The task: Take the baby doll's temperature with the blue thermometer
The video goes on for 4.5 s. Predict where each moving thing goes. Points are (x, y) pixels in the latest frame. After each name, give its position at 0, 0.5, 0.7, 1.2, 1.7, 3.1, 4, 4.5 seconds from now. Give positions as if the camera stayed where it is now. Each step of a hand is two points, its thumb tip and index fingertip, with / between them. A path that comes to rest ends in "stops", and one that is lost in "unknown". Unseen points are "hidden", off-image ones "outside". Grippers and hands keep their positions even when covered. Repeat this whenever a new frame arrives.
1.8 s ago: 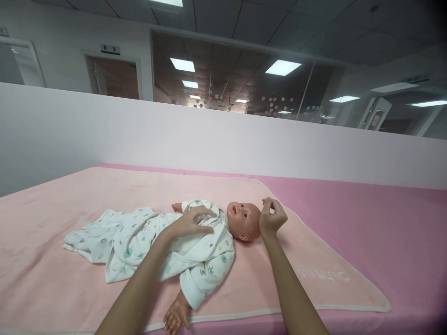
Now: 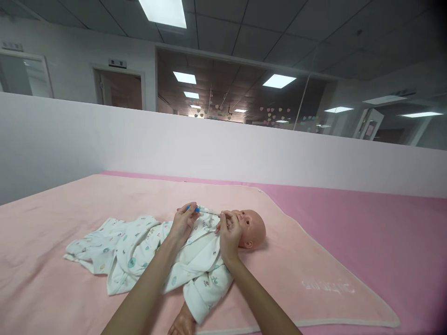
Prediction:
blue-tipped thermometer: (209, 212) (215, 213) (216, 214) (213, 217) (264, 258) (277, 279) stops
left hand: (196, 204)/(195, 204) (201, 210)/(199, 206) (203, 211)/(201, 209) (200, 210)/(198, 215) (208, 210)/(213, 211) (218, 224)/(223, 228) (220, 224)/(225, 223) (220, 225)/(225, 223)
right hand: (223, 213)/(221, 214) (230, 213)/(227, 210) (232, 213)/(227, 210) (230, 215)/(224, 222) (284, 267)/(282, 269) (222, 234)/(218, 234) (223, 229)/(221, 228) (224, 233)/(221, 233)

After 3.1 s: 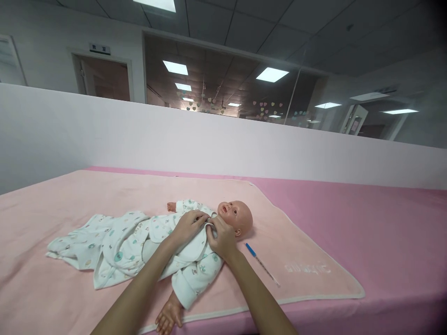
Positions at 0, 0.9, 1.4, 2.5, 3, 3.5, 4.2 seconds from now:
left hand: (208, 216)/(213, 220) (210, 216)/(214, 215) (210, 217)/(215, 215) (207, 218)/(212, 222) (207, 220)/(209, 221) (202, 215)/(204, 212) (193, 222)/(199, 224)
right hand: (211, 225)/(208, 225) (213, 221)/(210, 220) (214, 225)/(211, 225) (213, 222)/(209, 219) (216, 222)/(210, 222) (212, 226)/(205, 217) (195, 223)/(193, 223)

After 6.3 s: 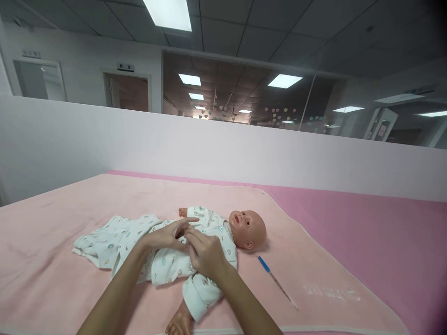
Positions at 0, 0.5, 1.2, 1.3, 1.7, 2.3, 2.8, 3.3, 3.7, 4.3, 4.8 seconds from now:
left hand: (189, 250)/(201, 219) (188, 248)/(197, 233) (187, 246)/(199, 228) (188, 245)/(199, 224) (190, 246)/(199, 221) (191, 243)/(200, 225) (187, 244)/(201, 229) (187, 245)/(198, 220) (188, 246)/(198, 222) (189, 246)/(197, 228) (189, 247)/(193, 232)

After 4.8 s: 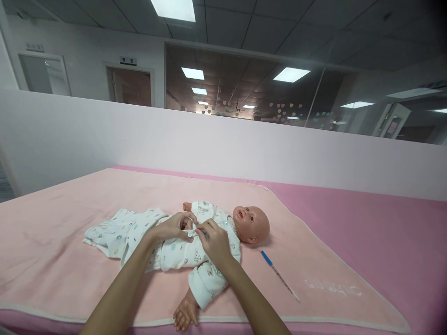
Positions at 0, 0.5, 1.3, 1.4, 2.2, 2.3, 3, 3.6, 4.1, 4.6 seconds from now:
blue-tipped thermometer: (280, 276) (280, 276) (280, 276) (280, 276) (280, 276) (280, 276) (280, 276) (227, 238) (205, 223) (211, 197)
left hand: (194, 241)/(198, 227) (192, 236)/(199, 224) (194, 229)/(200, 220) (194, 230)/(200, 220) (194, 230)/(198, 224) (195, 228)/(199, 225) (197, 234)/(198, 226) (188, 223)/(197, 219) (192, 217)/(195, 217) (190, 213)/(198, 215)
right hand: (200, 230)/(197, 231) (200, 229)/(198, 230) (197, 232)/(196, 222) (196, 231)/(197, 219) (195, 233)/(197, 219) (196, 232)/(198, 219) (271, 276)/(273, 266) (244, 249)/(238, 250) (216, 219)/(213, 224) (219, 185)/(209, 200)

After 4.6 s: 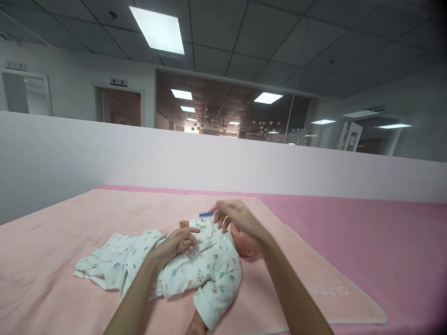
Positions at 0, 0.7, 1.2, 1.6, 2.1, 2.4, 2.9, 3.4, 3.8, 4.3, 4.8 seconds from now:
blue-tipped thermometer: (215, 214) (230, 219) (322, 194) (246, 209) (236, 238) (263, 274) (264, 280) stops
left hand: (192, 230)/(199, 232) (194, 231)/(200, 231) (196, 232)/(200, 229) (196, 233)/(200, 230) (197, 234)/(201, 231) (208, 228)/(212, 226) (222, 239)/(225, 241) (218, 239)/(222, 237) (222, 235)/(224, 237) (218, 238)/(226, 237) (219, 230)/(222, 230)
right hand: (221, 202)/(211, 216) (238, 208)/(230, 228) (304, 182)/(279, 201) (243, 202)/(232, 218) (234, 229)/(238, 252) (266, 276)/(261, 280) (279, 263)/(258, 247) (223, 232)/(214, 226) (224, 242)/(216, 232) stops

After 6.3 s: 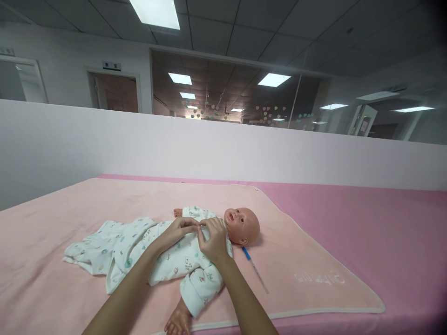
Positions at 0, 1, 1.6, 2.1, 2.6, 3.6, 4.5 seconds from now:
blue-tipped thermometer: (255, 269) (255, 269) (255, 269) (255, 269) (255, 269) hidden (237, 229)
left hand: (199, 227)/(203, 227) (181, 242)/(182, 240) (184, 241)/(185, 243) (182, 244)/(185, 242) (182, 242)/(184, 239) (182, 207)/(180, 206) (208, 212)/(206, 220)
right hand: (202, 230)/(199, 228) (204, 230)/(199, 229) (195, 234)/(192, 232) (196, 233)/(193, 233) (196, 233)/(193, 233) (237, 254)/(234, 248) (246, 230)/(238, 231)

